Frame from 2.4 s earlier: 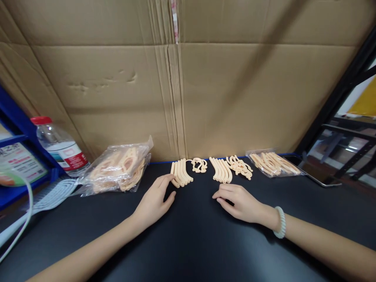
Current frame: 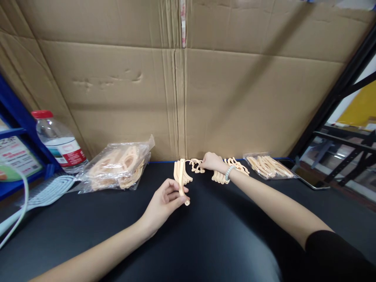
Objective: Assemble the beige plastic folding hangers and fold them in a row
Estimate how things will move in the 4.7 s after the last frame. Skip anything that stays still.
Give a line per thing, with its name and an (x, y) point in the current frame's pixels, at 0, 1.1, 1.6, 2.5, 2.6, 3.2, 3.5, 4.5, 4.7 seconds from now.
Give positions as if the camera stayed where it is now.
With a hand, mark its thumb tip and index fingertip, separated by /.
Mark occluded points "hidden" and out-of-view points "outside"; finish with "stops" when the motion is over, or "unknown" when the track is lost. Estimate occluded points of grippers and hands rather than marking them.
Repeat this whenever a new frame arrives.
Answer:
beige plastic hanger arm: (182, 183) (182, 192) (182, 200) (183, 189) (183, 188) (183, 187) stops
beige plastic hanger hook: (201, 165) (212, 177) (206, 179) (210, 179) (209, 178) (204, 178) stops
beige plastic hanger arm: (213, 167) (213, 167) (213, 167) (213, 167) (213, 167) (213, 167) (213, 164) (213, 170) (220, 170)
left hand: (188, 196)/(177, 192) (200, 197)/(193, 197) (202, 202)/(195, 204) (204, 200)/(193, 198) (202, 198)/(192, 194) (203, 197)/(192, 193) stops
right hand: (201, 165)/(204, 165) (206, 192)/(206, 195) (204, 196)/(205, 201) (202, 197)/(206, 201) (203, 196)/(206, 201) (212, 183)/(209, 183) (215, 179)/(210, 177) (214, 186)/(215, 171) (211, 189)/(210, 179)

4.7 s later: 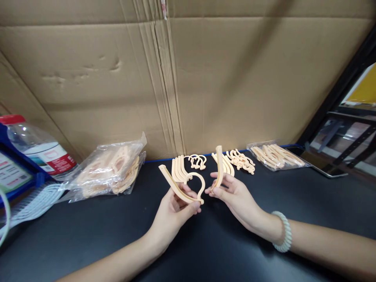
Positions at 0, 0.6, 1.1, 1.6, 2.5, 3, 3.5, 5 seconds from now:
beige plastic hanger arm: (176, 189) (176, 191) (179, 189) (178, 191) (173, 193) (193, 214) (193, 206) (188, 201)
beige plastic hanger hook: (200, 179) (191, 194) (196, 191) (198, 185) (198, 171) (204, 180) (211, 180) (207, 176)
beige plastic hanger arm: (220, 169) (217, 180) (214, 185) (213, 185) (225, 189) (239, 196) (235, 197) (229, 191)
left hand: (203, 201)/(190, 194) (203, 205)/(190, 195) (205, 208)/(193, 198) (202, 207)/(188, 200) (193, 197)/(181, 196) (174, 213)/(173, 211) (172, 209)/(177, 209) (169, 205)/(172, 208)
right hand: (211, 189)/(210, 177) (206, 197)/(204, 196) (205, 204)/(203, 203) (204, 208)/(202, 204) (225, 191)/(226, 186) (245, 201)/(243, 190) (239, 201)/(242, 197) (238, 190)/(238, 192)

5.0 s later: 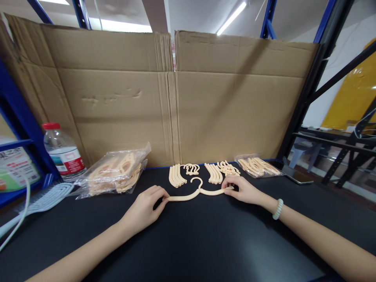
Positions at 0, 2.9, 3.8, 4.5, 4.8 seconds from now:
left hand: (167, 198)/(168, 202) (165, 200)/(167, 202) (172, 183)/(176, 184) stops
right hand: (224, 190)/(224, 192) (260, 240)/(248, 229) (195, 173)/(193, 174) (187, 164)/(186, 159) (183, 169)/(182, 163)

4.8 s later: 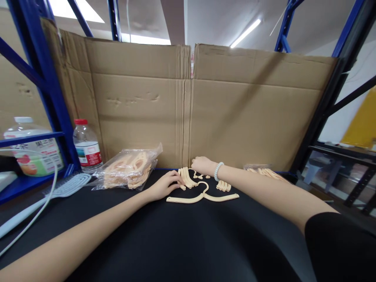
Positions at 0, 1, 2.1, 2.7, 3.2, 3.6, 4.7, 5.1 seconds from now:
beige plastic hanger arm: (180, 180) (172, 176) (190, 190) (194, 198) (193, 199) (192, 196) (182, 195) (181, 195)
beige plastic hanger hook: (197, 172) (217, 183) (221, 180) (216, 181) (216, 182) (217, 183) (212, 183) (203, 185)
beige plastic hanger arm: (219, 185) (219, 185) (219, 185) (219, 185) (219, 185) (219, 185) (218, 173) (212, 173)
left hand: (181, 185)/(185, 187) (176, 173)/(174, 171) (199, 195)/(196, 197) (205, 203)/(199, 205) (205, 205)/(198, 206) (206, 199)/(197, 200) (208, 203)/(208, 197) (208, 203)/(204, 203)
right hand: (192, 171)/(191, 166) (225, 185)/(223, 189) (213, 191)/(213, 194) (213, 197)/(213, 200) (211, 199)/(212, 202) (212, 199)/(213, 201) (221, 179)/(217, 181) (222, 176)/(217, 178)

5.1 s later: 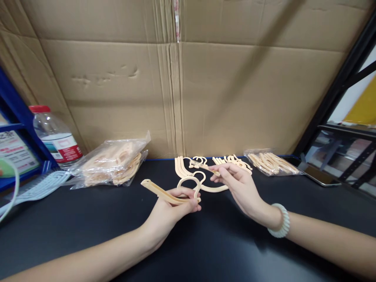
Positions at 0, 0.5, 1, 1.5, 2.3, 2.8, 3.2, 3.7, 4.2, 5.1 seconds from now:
beige plastic hanger arm: (166, 197) (169, 198) (174, 201) (173, 200) (169, 193) (184, 201) (184, 199) (185, 193) stops
beige plastic hanger hook: (194, 181) (192, 191) (190, 199) (193, 194) (195, 170) (213, 175) (206, 175) (206, 173) stops
beige plastic hanger arm: (206, 167) (212, 172) (212, 181) (213, 188) (222, 194) (224, 197) (221, 195) (221, 192) stops
left hand: (202, 202)/(197, 201) (203, 207)/(199, 203) (206, 213)/(204, 211) (204, 211)/(200, 208) (185, 195)/(178, 192) (168, 198)/(170, 198) (166, 197)/(170, 201) (168, 193)/(172, 196) (168, 193)/(173, 193) (168, 193)/(174, 192)
right hand: (219, 168)/(213, 171) (208, 193)/(206, 184) (205, 203)/(203, 197) (204, 209)/(202, 203) (226, 194)/(227, 189) (231, 194)/(232, 193) (231, 193)/(228, 192) (231, 190)/(229, 190) (230, 187)/(226, 187) (232, 185)/(229, 186)

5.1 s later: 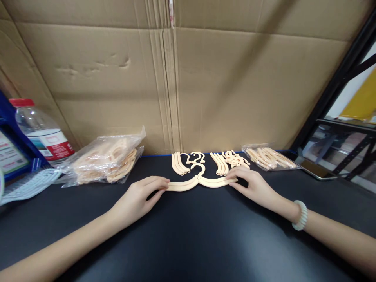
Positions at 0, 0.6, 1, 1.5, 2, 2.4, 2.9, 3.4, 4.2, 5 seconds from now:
beige plastic hanger arm: (173, 164) (173, 164) (173, 164) (173, 164) (173, 164) (173, 164) (173, 165) (173, 166) (174, 161) (170, 175)
beige plastic hanger hook: (201, 156) (201, 156) (201, 156) (201, 156) (201, 156) (201, 156) (201, 157) (199, 156) (197, 154) (198, 144)
left hand: (164, 190)/(170, 189) (163, 189)/(168, 190) (161, 189)/(167, 190) (161, 190)/(167, 190) (161, 189)/(166, 191) (160, 187)/(165, 188) (177, 176)/(179, 172) (175, 172)/(177, 175) (181, 168)/(178, 166) (187, 182)/(181, 182)
right hand: (230, 181)/(227, 182) (232, 180)/(228, 180) (232, 181)/(228, 180) (232, 181)/(228, 180) (232, 181)/(229, 180) (232, 176)/(229, 176) (205, 162)/(200, 162) (203, 157)/(201, 160) (197, 150)/(192, 155) (204, 151)/(199, 146)

